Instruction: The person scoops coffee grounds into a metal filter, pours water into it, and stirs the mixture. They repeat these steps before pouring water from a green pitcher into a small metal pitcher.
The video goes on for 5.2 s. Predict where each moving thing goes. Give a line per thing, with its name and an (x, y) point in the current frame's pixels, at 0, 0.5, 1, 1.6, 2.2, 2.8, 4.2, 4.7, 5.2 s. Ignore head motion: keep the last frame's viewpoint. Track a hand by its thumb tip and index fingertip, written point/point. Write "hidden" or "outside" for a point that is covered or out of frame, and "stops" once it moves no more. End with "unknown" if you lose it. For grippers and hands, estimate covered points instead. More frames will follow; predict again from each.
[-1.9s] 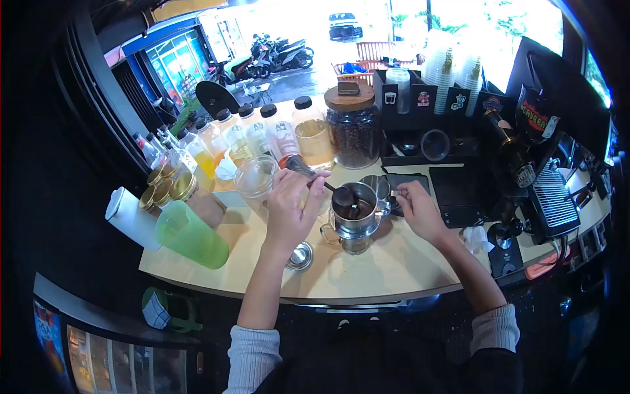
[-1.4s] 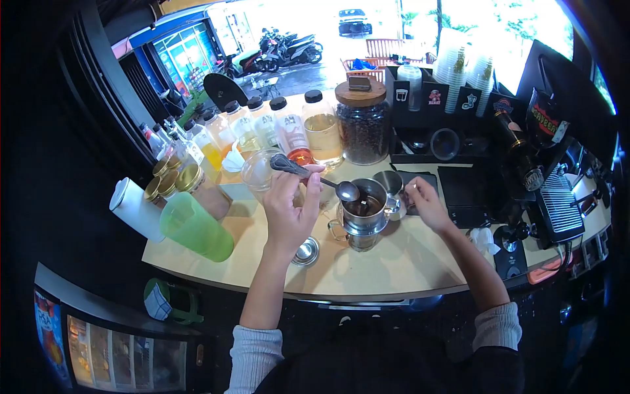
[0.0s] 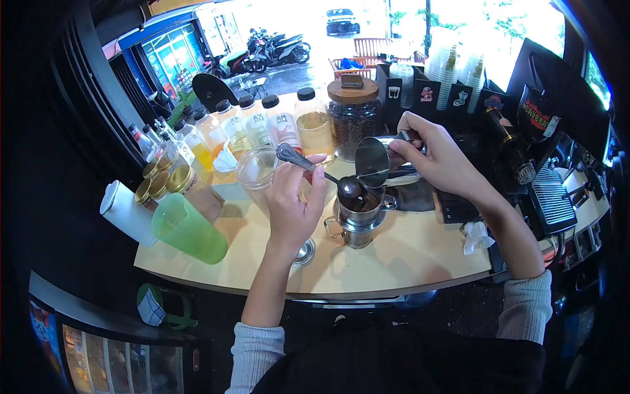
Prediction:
small steel pitcher: (386, 162) (383, 162) (385, 164) (385, 160) (372, 161) (393, 157) (389, 180) (410, 161) (370, 178)
left hand: (319, 172)/(320, 160) (320, 173)/(321, 160) (321, 173)/(322, 162) (308, 171)/(311, 158) (311, 178)/(312, 163) (307, 177)/(312, 164) (315, 182)/(316, 167) (323, 182)/(323, 174) (319, 185)/(322, 179)
right hand: (393, 144)/(407, 142) (387, 148)/(400, 143) (386, 153)/(402, 146) (388, 151)/(400, 141) (375, 152)/(385, 138) (396, 150)/(408, 139) (396, 175)/(410, 161) (424, 139)/(432, 145) (386, 171)/(387, 177)

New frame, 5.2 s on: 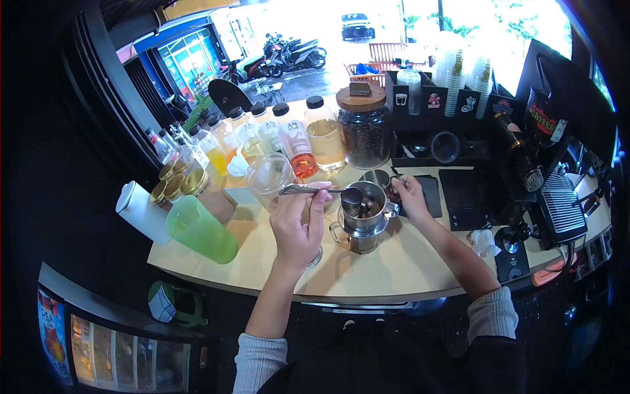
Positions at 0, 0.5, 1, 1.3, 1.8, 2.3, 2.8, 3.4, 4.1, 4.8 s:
long metal spoon: (323, 191) (363, 192) (375, 202) (383, 208) (389, 198) (393, 196) (383, 198) (358, 171) (324, 219) (410, 233)
metal drip coffee filter: (363, 209) (363, 209) (361, 206) (360, 204) (361, 201) (362, 203) (359, 204) (349, 201) (354, 204) (356, 192)
left hand: (319, 191)/(323, 186) (359, 190)/(359, 181) (377, 228)/(353, 187) (377, 224)/(355, 185) (372, 225)/(356, 177) (360, 230)/(362, 177) (357, 231)/(361, 177) (349, 228)/(347, 176) (354, 231)/(352, 179) (363, 214)/(353, 168)
right hand: (393, 178)/(395, 184) (390, 184)/(380, 148) (387, 216)/(382, 202) (398, 221)/(392, 208) (406, 229)/(398, 216) (411, 220)/(408, 212) (417, 182)/(403, 195) (429, 156)/(409, 163) (407, 209)/(399, 203) (431, 240)/(428, 236)

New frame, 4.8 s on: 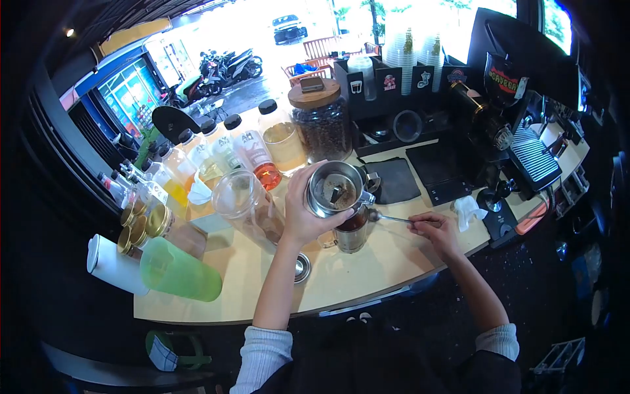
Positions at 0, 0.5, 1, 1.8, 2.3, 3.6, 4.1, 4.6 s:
small steel pitcher: (363, 179) (363, 179) (357, 180) (376, 155) (355, 159) (345, 167) (354, 162) (370, 171)
left hand: (349, 213)/(326, 167) (346, 221)/(316, 179) (349, 220)/(319, 176) (353, 219)/(320, 181) (355, 220)/(321, 181) (356, 220)/(323, 180) (355, 219)/(324, 180) (352, 219)/(318, 177)
right hand: (419, 221)/(414, 218) (400, 211)/(399, 202) (372, 178)/(373, 185) (389, 129)/(408, 130) (357, 141)/(377, 129) (339, 145)/(359, 135) (348, 142)/(366, 130) (370, 153)/(382, 134)

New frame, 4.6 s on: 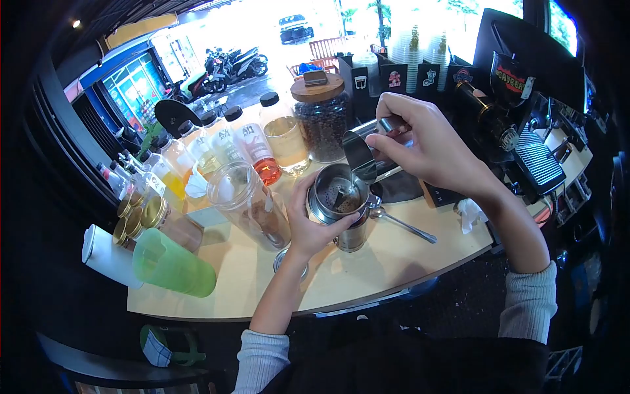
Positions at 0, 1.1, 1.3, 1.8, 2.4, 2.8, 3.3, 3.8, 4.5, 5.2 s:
small steel pitcher: (374, 152) (372, 145) (374, 149) (367, 158) (371, 160) (397, 158) (430, 198) (412, 197) (412, 202) (408, 204)
metal drip coffee filter: (339, 195) (339, 193) (337, 192) (341, 195) (341, 194) (339, 191) (338, 185) (338, 188) (343, 200) (347, 208)
left hand: (353, 215)/(318, 171) (355, 214)/(324, 173) (354, 212)/(319, 169) (356, 218)/(324, 173) (356, 217)/(323, 172) (356, 210)/(322, 168) (352, 205)/(323, 162) (348, 208)/(324, 165) (354, 221)/(329, 176) (257, 220)/(204, 212)
right hand: (374, 142)/(387, 124) (369, 135)/(382, 119) (372, 139)/(385, 122) (368, 148)/(382, 133) (372, 152)/(387, 138) (407, 142)/(428, 141) (446, 181)/(453, 189) (431, 183)/(434, 192) (431, 193)/(432, 203) (427, 180)/(435, 168)

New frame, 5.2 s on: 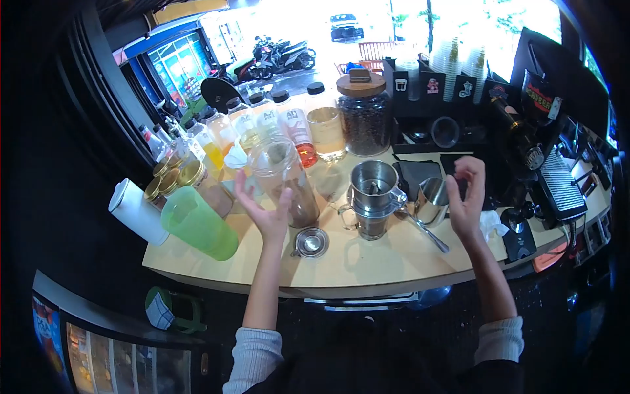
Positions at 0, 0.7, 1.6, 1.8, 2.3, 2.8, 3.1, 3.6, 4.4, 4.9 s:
tall clear container of coffee grounds: (285, 182) (296, 197) (300, 192) (302, 190) (303, 187) (296, 185) (295, 185) (291, 184) (292, 184) (297, 186)
white plastic spoon: hidden hidden (295, 197) (301, 192) (313, 178) (353, 144) (393, 153) (403, 160) (395, 177) (317, 155)
left hand: (290, 191)/(242, 176) (318, 216)/(280, 185) stops
right hand: (449, 179)/(457, 168) (297, 194)/(299, 193) (306, 182)/(310, 184) (312, 177)/(318, 175) (331, 166)/(339, 163) (382, 139)/(387, 141) (421, 150)/(425, 151) (426, 160)/(430, 157) (424, 184)/(428, 180) (352, 163)/(341, 152)

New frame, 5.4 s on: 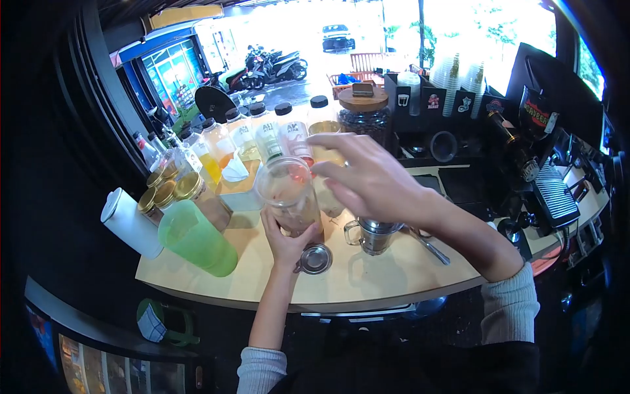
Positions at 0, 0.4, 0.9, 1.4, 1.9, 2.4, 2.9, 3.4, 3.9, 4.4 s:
small steel pitcher: (432, 218) (432, 218) (434, 216) (433, 173) (410, 163) (405, 166) (403, 168) (404, 160) (409, 160) (395, 160)
metal drip coffee filter: (379, 223) (379, 223) (379, 223) (381, 205) stops
left hand: (316, 225)/(277, 201) (310, 220)/(265, 199) (380, 218)/(358, 176) (381, 236)/(364, 190) (382, 238)/(358, 183) stops
right hand: (332, 190)/(321, 176) (446, 188)/(447, 173) (452, 217)/(451, 223) (455, 156)/(461, 163) (417, 149)/(430, 147) (410, 154)/(422, 148) (408, 157)/(420, 149) (408, 149)/(422, 141) (415, 149)/(426, 140) (398, 151)/(410, 142)

